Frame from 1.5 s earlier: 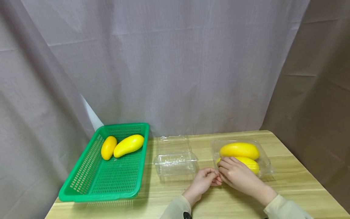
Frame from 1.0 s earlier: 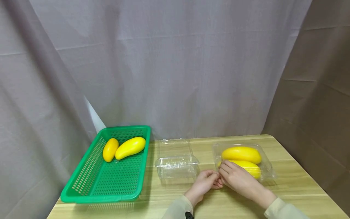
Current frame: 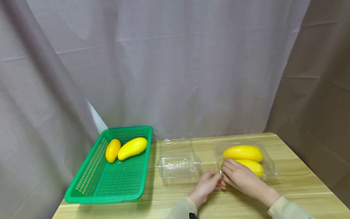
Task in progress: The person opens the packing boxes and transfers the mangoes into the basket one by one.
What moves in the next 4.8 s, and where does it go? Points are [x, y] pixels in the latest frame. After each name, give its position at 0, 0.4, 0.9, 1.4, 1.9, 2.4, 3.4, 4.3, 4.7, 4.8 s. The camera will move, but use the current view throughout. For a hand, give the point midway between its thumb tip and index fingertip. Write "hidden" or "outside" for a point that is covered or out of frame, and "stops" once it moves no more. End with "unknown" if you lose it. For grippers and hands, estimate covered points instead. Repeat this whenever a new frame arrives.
large clear plastic clamshell box: [246, 161] [246, 160] [246, 160] [244, 159] [243, 159] [242, 158] [242, 158] [242, 157] [242, 153] [242, 152]
right hand: [226, 172] [229, 172] [242, 165] [260, 164] [271, 161] [274, 161] [275, 159] [272, 138] [268, 127] [267, 126]

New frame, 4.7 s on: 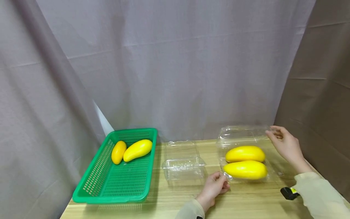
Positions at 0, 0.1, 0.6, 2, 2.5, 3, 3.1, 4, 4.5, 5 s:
large clear plastic clamshell box: [247, 155] [247, 154] [244, 153] [237, 151] stops
left hand: [233, 179] [233, 179] [233, 179] [229, 182] [229, 182] [230, 180] [232, 178] [242, 168] [247, 173] [247, 171]
right hand: [274, 129] [273, 128] [265, 130] [264, 148] [266, 156] stops

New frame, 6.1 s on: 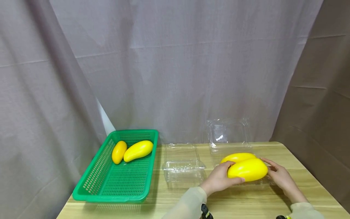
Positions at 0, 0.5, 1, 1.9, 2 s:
yellow mango: [246, 170] [253, 168] [249, 162] [195, 142] hidden
left hand: [245, 170] [251, 169] [246, 165] [194, 147] unknown

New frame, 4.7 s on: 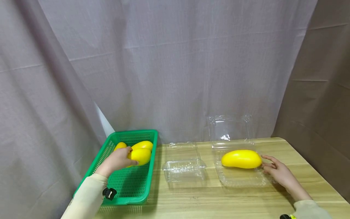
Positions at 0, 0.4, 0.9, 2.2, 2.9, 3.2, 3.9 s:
yellow mango: [136, 157] [136, 159] [136, 161] [141, 171] stops
left hand: [142, 158] [143, 160] [144, 161] [146, 170] [147, 169] [148, 167] unknown

